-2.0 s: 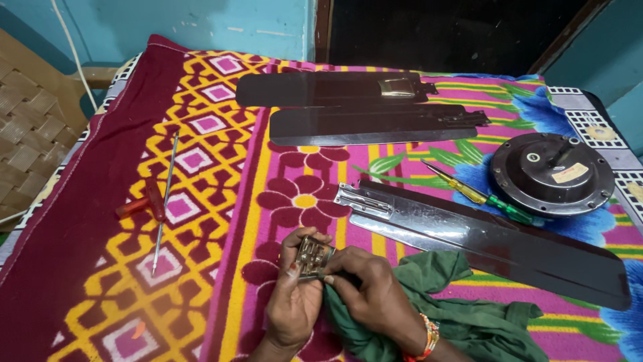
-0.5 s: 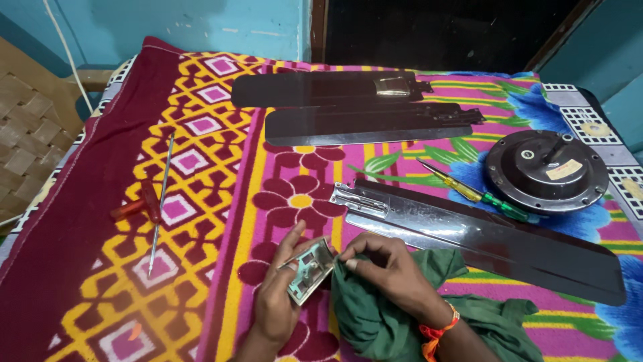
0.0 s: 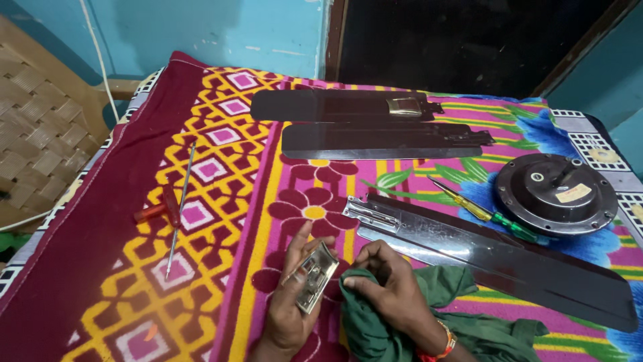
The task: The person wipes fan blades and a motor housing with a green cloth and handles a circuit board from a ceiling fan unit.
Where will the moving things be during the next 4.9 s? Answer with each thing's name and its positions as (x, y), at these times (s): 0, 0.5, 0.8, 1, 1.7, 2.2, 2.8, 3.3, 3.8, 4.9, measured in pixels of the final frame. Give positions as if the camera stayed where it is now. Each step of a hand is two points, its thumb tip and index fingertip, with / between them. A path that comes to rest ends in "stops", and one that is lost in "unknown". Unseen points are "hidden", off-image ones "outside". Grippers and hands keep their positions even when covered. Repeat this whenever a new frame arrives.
small shiny metal cover plate: (315, 277) (319, 275) (338, 284) (339, 285) (327, 279) (322, 276) (331, 286) (315, 280) (329, 286) (331, 285)
green cloth: (432, 320) (432, 321) (440, 323) (438, 323) (439, 326) (435, 324) (437, 324) (448, 324) stops
left hand: (302, 271)/(307, 224) (351, 292)/(343, 261) (359, 301)/(354, 283) (356, 300)/(356, 285) (349, 294)/(349, 283) (336, 283)/(342, 284) (345, 291)/(346, 290) (296, 261)/(328, 255) (321, 283)/(331, 239) (330, 284)/(341, 246)
right hand: (349, 281)/(356, 263) (365, 276)/(364, 263) (370, 271)/(369, 263) (383, 257)/(384, 252) (376, 281)/(372, 282) (369, 277)/(373, 274) (376, 275)/(376, 273) (367, 276)/(368, 278) (355, 274)/(349, 263) (343, 281)/(349, 265)

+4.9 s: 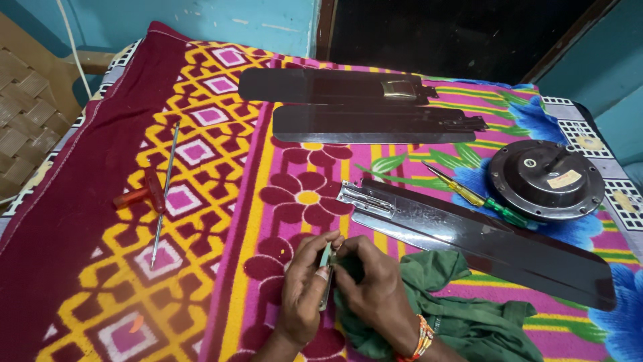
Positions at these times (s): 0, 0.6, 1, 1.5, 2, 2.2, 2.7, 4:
small shiny metal cover plate: (325, 274) (317, 269) (317, 273) (309, 272) (305, 272) (300, 270) (299, 270) (300, 264)
green cloth: (440, 310) (434, 309) (435, 313) (435, 316) (430, 315) stops
left hand: (324, 272)/(336, 234) (313, 268)/(320, 232) (309, 268)/(318, 233) (298, 265)/(311, 232) (294, 266)/(308, 232) (288, 263)/(300, 228) (288, 265)/(301, 228) (287, 257)/(295, 220)
right hand: (337, 269)/(343, 253) (327, 269)/(335, 257) (326, 274)/(332, 264) (322, 284)/(324, 270) (316, 294)/(318, 286) (316, 304)/(315, 296) (316, 300)/(315, 293) (332, 283)/(328, 281)

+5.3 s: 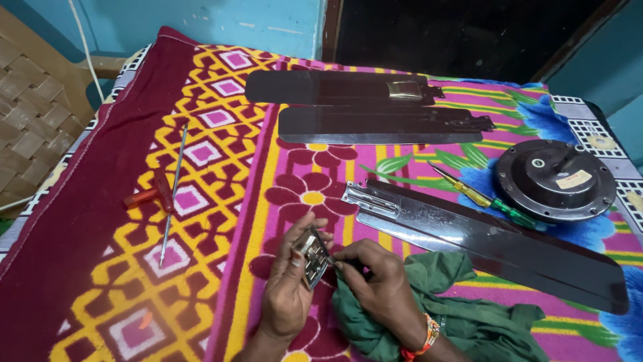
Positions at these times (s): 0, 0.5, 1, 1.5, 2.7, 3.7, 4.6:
left hand: (295, 250)/(309, 216) (304, 254)/(317, 219) (292, 248)/(307, 217) (283, 244)/(300, 214) (293, 247)/(312, 216) (292, 248)/(314, 219) (298, 254)/(315, 219)
right hand: (338, 266)/(339, 257) (335, 268)/(336, 258) (327, 281)/(329, 273) (330, 290)/(331, 282) (328, 283)/(338, 279) (325, 295)/(338, 291) (320, 292)/(321, 281)

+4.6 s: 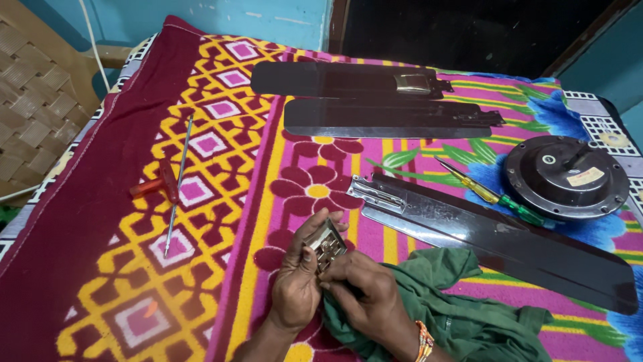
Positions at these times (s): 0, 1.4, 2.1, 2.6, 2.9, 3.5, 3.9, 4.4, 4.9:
small shiny metal cover plate: (325, 247) (329, 249) (338, 254) (327, 252) (327, 270) (331, 274) (314, 269) (308, 269) (302, 248)
green cloth: (440, 310) (442, 314) (446, 313) (446, 317) (442, 315) (443, 319) (442, 315) (441, 319) (428, 323)
left hand: (307, 247)/(324, 213) (311, 246)/(326, 214) (330, 252)/(346, 225) (297, 239)/(323, 207) (339, 260)/(343, 232) (360, 274)/(357, 249) (337, 261)/(330, 238) (288, 237)/(316, 228) (267, 235)/(310, 219)
right hand: (328, 286)/(328, 276) (333, 283)/(334, 270) (339, 282)/(352, 273) (357, 274)/(365, 268) (372, 266)/(375, 255) (388, 247)/(386, 239) (365, 280)/(370, 278) (362, 310)/(372, 278) (311, 275)/(315, 254)

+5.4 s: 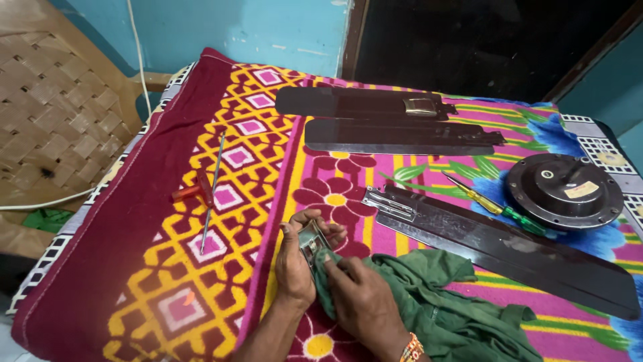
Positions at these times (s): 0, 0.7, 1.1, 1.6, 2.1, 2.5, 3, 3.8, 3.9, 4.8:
small shiny metal cover plate: (313, 244) (310, 245) (314, 243) (317, 241) (321, 240) (316, 245) (319, 242) (320, 249) (318, 248) (326, 237)
green cloth: (427, 307) (428, 293) (414, 295) (418, 297) (420, 295) (420, 295) (423, 300) (421, 302) (421, 301) (427, 296)
left hand: (281, 224)/(316, 214) (282, 223)/(312, 206) (292, 226)/(318, 208) (294, 226)/(327, 212) (295, 226)/(332, 216) (293, 227)/(329, 217) (293, 227)/(330, 216) (294, 230)/(332, 222) (294, 229)/(334, 222) (303, 229)/(340, 226)
right hand: (337, 287)/(325, 258) (363, 208)/(360, 200) (319, 251)/(313, 227) (330, 283)/(310, 251) (332, 273)/(315, 248) (333, 272)/(322, 241) (355, 271)/(338, 251) (345, 298)/(326, 268) (340, 294)/(322, 264) (335, 265)/(329, 240)

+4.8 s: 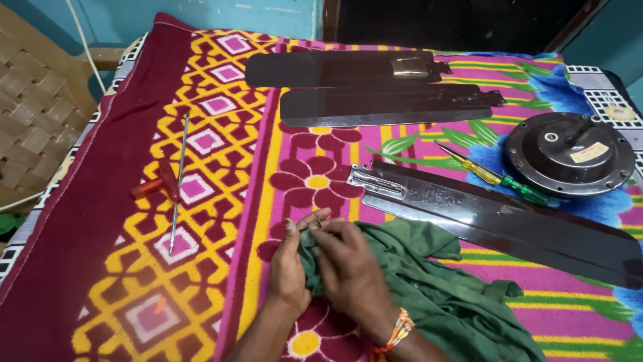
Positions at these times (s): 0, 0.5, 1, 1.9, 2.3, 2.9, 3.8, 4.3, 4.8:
small shiny metal cover plate: (308, 227) (311, 254) (301, 241) (318, 256) (321, 259) (314, 250) (306, 227) (309, 234) (313, 242)
green cloth: (422, 290) (429, 290) (424, 285) (436, 282) (436, 282) (434, 269) (377, 270) (374, 261) (400, 265)
left hand: (282, 220)/(324, 213) (275, 222)/(319, 214) (272, 222)/(312, 209) (277, 225)/(323, 215) (279, 226)/(327, 218) (275, 218)/(317, 213) (275, 212)/(293, 203) (284, 222)/(297, 211) (298, 226)/(308, 217)
right hand: (319, 260)/(310, 234) (334, 282)/(319, 263) (321, 280)/(313, 244) (374, 263)/(362, 249) (369, 267)/(357, 252) (375, 270)/(369, 252) (360, 233)/(353, 235) (387, 202)/(386, 198) (481, 170)/(487, 162)

